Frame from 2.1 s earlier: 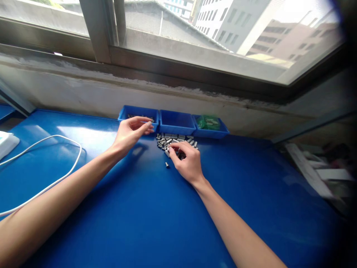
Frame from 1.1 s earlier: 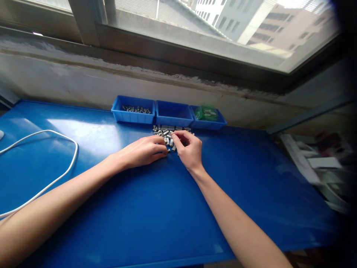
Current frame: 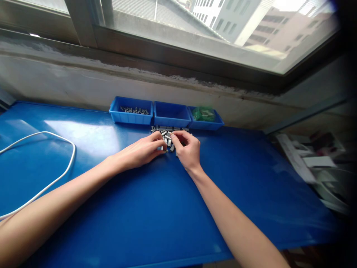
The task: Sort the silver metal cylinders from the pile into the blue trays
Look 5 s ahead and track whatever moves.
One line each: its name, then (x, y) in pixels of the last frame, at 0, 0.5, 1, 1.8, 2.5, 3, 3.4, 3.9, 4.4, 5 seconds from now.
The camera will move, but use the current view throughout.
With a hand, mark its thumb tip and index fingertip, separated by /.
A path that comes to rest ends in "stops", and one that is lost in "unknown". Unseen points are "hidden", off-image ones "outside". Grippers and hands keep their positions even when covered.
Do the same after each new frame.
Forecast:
small silver metal cylinder: (162, 148) (147, 112) hidden hidden hidden hidden hidden hidden hidden hidden
small silver metal cylinder: hidden hidden hidden hidden (169, 121) (178, 123) hidden hidden hidden hidden
left hand: (165, 150)/(167, 150) (149, 113)/(148, 117) (159, 128)/(159, 130) (163, 136)/(160, 129) (159, 130)/(159, 128) (161, 145)/(165, 144) (159, 143)/(165, 142) (156, 125)/(154, 125) (142, 106)/(136, 100) (159, 145)/(166, 142)
right hand: (172, 134)/(170, 135) (171, 135)/(169, 136) (171, 136)/(169, 136) (169, 138)/(167, 133) (173, 121)/(172, 122) (179, 120)/(177, 119) (172, 132)/(170, 130) (171, 132)/(169, 133) stops

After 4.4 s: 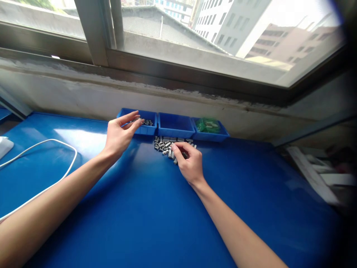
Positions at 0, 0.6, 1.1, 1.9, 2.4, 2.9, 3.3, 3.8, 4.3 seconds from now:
small silver metal cylinder: hidden hidden hidden (159, 143) (141, 119) hidden hidden hidden hidden
left hand: (146, 119)/(141, 113) (162, 157)/(169, 154) (159, 156)/(159, 155) (163, 143)/(161, 140) (144, 118)/(141, 112) (163, 155)/(172, 151) (161, 154)/(164, 155) (150, 121)/(147, 124) (156, 134)/(155, 133)

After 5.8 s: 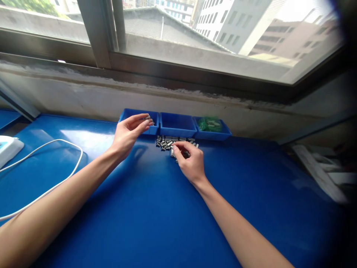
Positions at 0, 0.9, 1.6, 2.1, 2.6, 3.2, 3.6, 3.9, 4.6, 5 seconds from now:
small silver metal cylinder: hidden (157, 143) (158, 133) (152, 124) hidden hidden hidden hidden hidden hidden
small silver metal cylinder: hidden hidden hidden hidden hidden (159, 141) (146, 122) (143, 120) hidden hidden
left hand: (153, 122)/(150, 116) (157, 146)/(157, 147) (161, 132)/(158, 134) (153, 126)/(153, 120) (156, 146)/(159, 146) (162, 143)/(161, 136) (151, 123)/(148, 120) (146, 120)/(144, 116) (157, 146)/(160, 143) (157, 145)/(161, 142)

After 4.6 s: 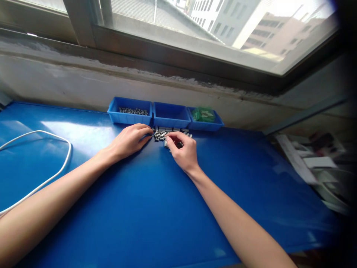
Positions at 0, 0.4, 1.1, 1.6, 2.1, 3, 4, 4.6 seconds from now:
small silver metal cylinder: hidden (150, 135) (152, 132) (132, 104) hidden hidden hidden hidden
small silver metal cylinder: hidden hidden hidden hidden hidden (151, 133) (136, 109) hidden
left hand: (151, 136)/(154, 134) (150, 135)/(155, 132) (156, 135)/(149, 129) (135, 107)/(132, 103) (151, 135)/(156, 128) (151, 134)/(151, 134) (139, 111)/(137, 102) (148, 139)/(156, 136)

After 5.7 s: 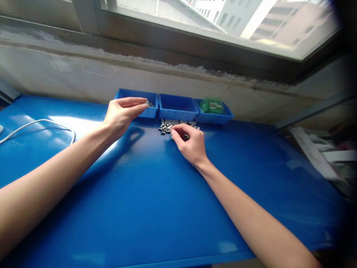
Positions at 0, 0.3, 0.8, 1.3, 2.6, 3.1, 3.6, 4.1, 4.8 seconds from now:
small silver metal cylinder: hidden hidden hidden (159, 128) (139, 97) hidden hidden hidden hidden
left hand: (150, 106)/(146, 100) (140, 97)/(139, 91) (161, 134)/(168, 129) (156, 130)/(162, 127) (146, 101)/(145, 90) (160, 135)/(168, 131) (161, 120)/(160, 118) (159, 108)/(154, 115) (157, 113)/(160, 111)

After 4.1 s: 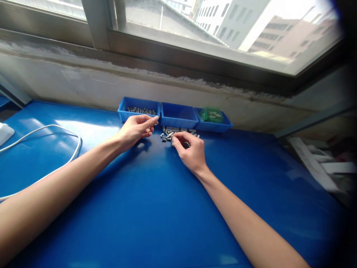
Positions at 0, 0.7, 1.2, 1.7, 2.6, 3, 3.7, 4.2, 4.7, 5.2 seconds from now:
small silver metal cylinder: hidden hidden (160, 137) (160, 125) hidden hidden hidden hidden hidden hidden
small silver metal cylinder: hidden hidden (164, 141) (164, 141) (164, 141) (161, 129) (152, 112) hidden hidden hidden
left hand: (161, 117)/(156, 123) (159, 122)/(162, 119) (158, 138)/(163, 136) (164, 121)/(159, 127) (162, 142)/(166, 141) (165, 129)/(161, 128) (153, 109)/(150, 106) (157, 117)/(158, 110) (164, 145)/(169, 142) (162, 140)/(164, 139)

